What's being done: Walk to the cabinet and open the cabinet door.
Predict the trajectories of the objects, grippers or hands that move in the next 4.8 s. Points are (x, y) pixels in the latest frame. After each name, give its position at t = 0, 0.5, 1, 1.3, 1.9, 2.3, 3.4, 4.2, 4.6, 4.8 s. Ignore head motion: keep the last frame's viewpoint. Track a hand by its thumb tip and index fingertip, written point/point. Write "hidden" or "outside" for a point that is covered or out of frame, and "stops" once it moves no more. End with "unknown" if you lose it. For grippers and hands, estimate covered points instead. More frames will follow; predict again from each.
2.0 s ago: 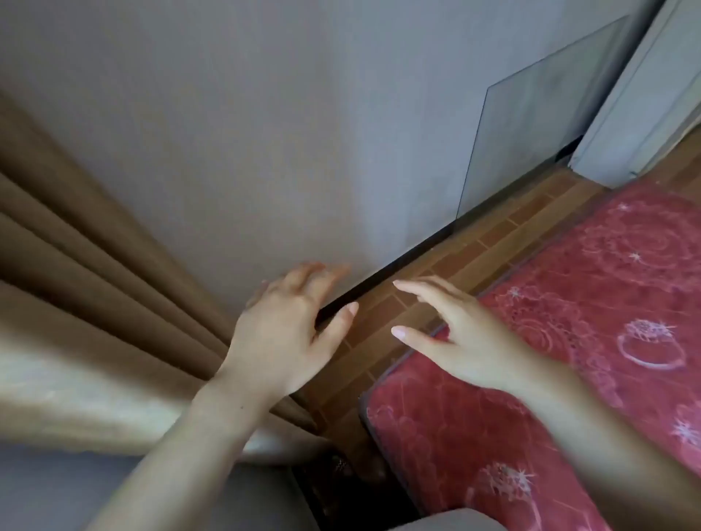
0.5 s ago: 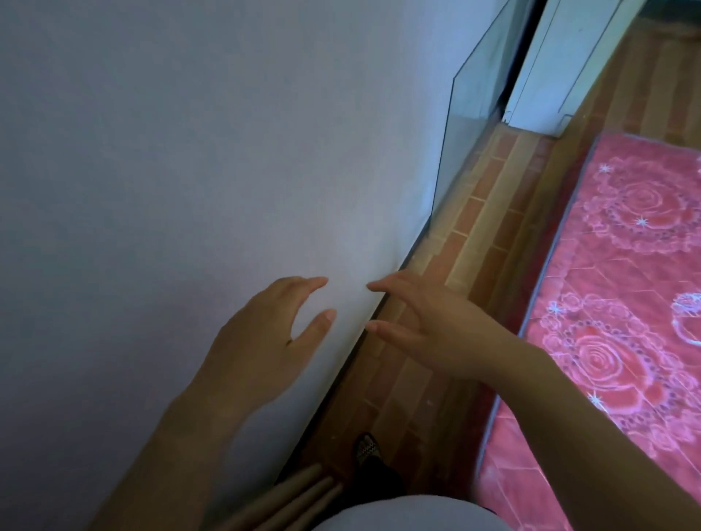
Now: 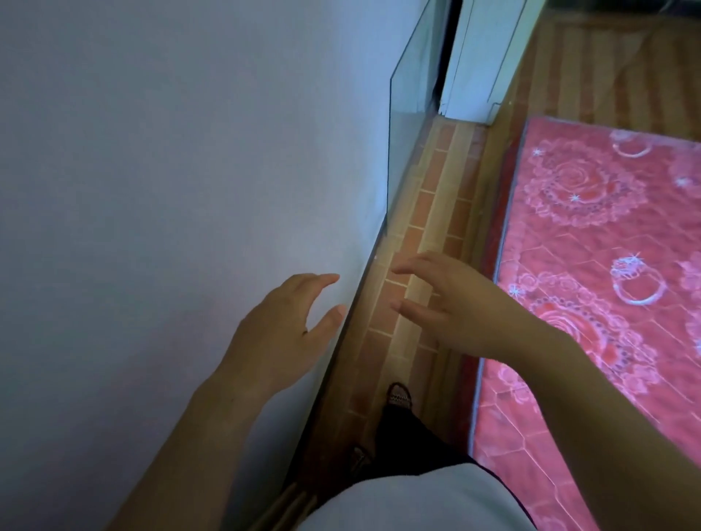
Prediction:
left hand: (350, 302)/(345, 269) (473, 134)/(466, 122) (542, 26)/(537, 21) outside outside outside outside outside outside outside
right hand: (388, 298)/(386, 264) (482, 165)/(480, 151) (560, 50)/(556, 43) outside outside outside outside outside outside outside

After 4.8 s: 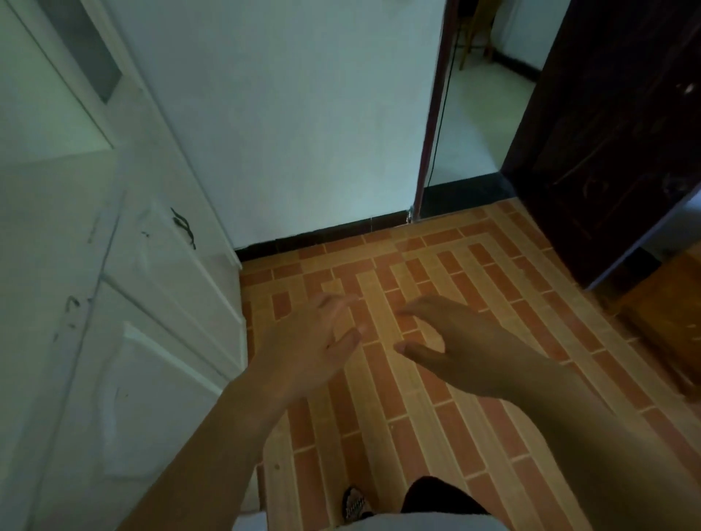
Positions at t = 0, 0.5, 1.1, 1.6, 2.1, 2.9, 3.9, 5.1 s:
white glass-paneled cabinet door: (82, 46) (82, 46) (82, 46) (82, 46) (82, 46) (82, 46) (82, 46) outside
left hand: (370, 322)/(367, 289) (278, 191)/(271, 179) (207, 75)/(192, 69) (106, 0)/outside outside outside outside outside
right hand: (392, 345)/(384, 301) (302, 194)/(290, 180) (230, 68)/(215, 60) (120, 17)/(101, 4) outside outside outside outside

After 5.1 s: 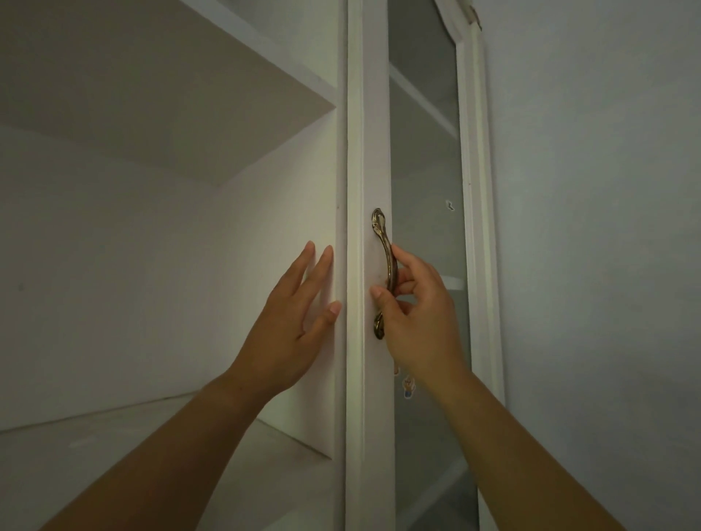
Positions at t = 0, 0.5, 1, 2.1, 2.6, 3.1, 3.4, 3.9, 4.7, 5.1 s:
white glass-paneled cabinet door: (422, 241) (417, 245) (423, 245) (422, 247) (424, 245) (428, 243) (426, 245) (427, 244) (430, 242) (449, 238)
right hand: (371, 280)/(388, 242) (372, 280)/(389, 238) (376, 281)/(391, 238) (377, 280)/(392, 242) (378, 273)/(390, 239) (384, 279)/(399, 239) (384, 279)/(399, 239) (383, 279)/(395, 240) (396, 280)/(408, 240) (432, 279)/(445, 234)

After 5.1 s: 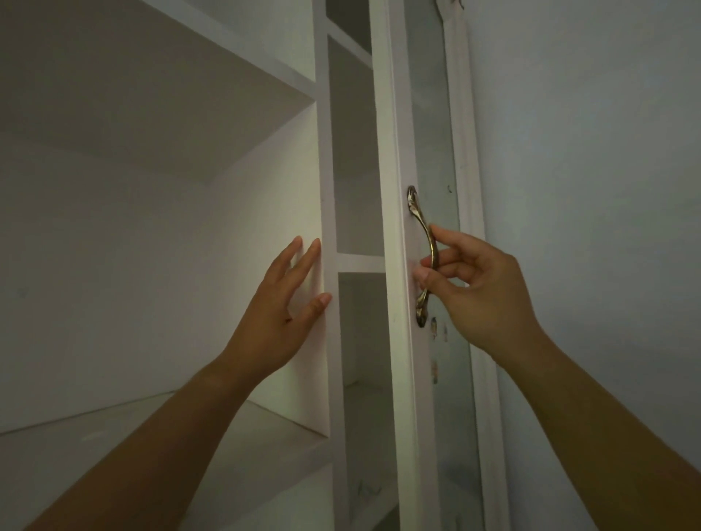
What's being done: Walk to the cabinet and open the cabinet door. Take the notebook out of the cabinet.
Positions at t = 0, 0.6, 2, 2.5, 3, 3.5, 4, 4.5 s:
white glass-paneled cabinet door: (433, 224) (436, 226) (531, 280) (549, 281) (540, 281) (535, 286) (532, 287) (530, 299)
left hand: (332, 289)/(315, 237) (393, 261)/(384, 201) outside outside outside outside outside outside/(699, 322)
right hand: (414, 265)/(424, 221) (429, 262)/(437, 222) outside outside outside outside outside outside

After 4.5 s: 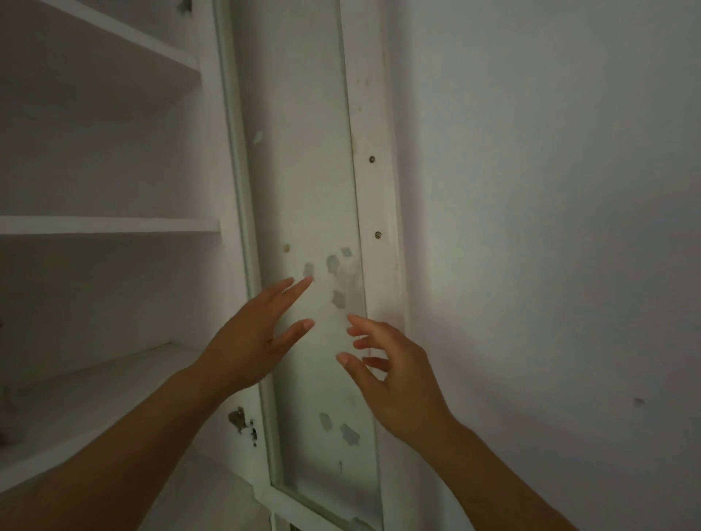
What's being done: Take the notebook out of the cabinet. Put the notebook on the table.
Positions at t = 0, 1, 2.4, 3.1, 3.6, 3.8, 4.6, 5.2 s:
small blue spiral notebook: outside outside outside outside outside (4, 380) outside hidden
left hand: (314, 317)/(308, 272) outside/(19, 301) outside outside outside outside outside unknown
right hand: (339, 351)/(344, 314) (43, 354)/(52, 322) outside (8, 389)/(27, 341) (33, 390)/(55, 344) (51, 387)/(73, 344) (102, 519)/(97, 468) unknown

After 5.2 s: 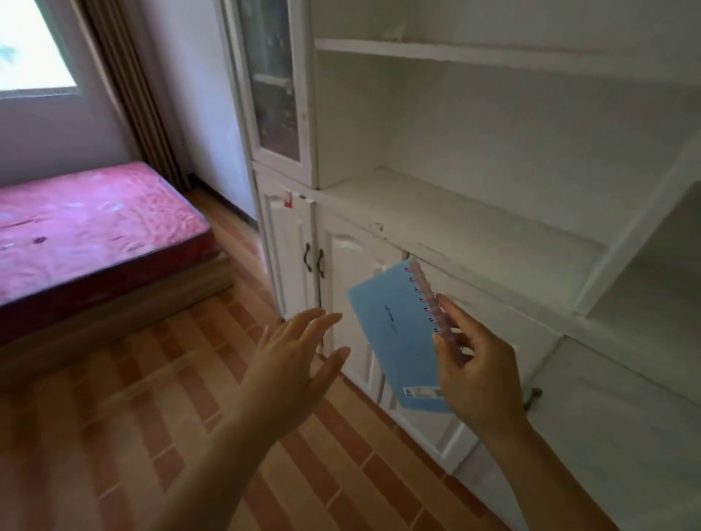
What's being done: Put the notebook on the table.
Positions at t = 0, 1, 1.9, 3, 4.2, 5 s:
small blue spiral notebook: (403, 334) outside hidden hidden outside outside
left hand: (347, 350)/(342, 311) outside unknown
right hand: (431, 335)/(434, 297) outside unknown

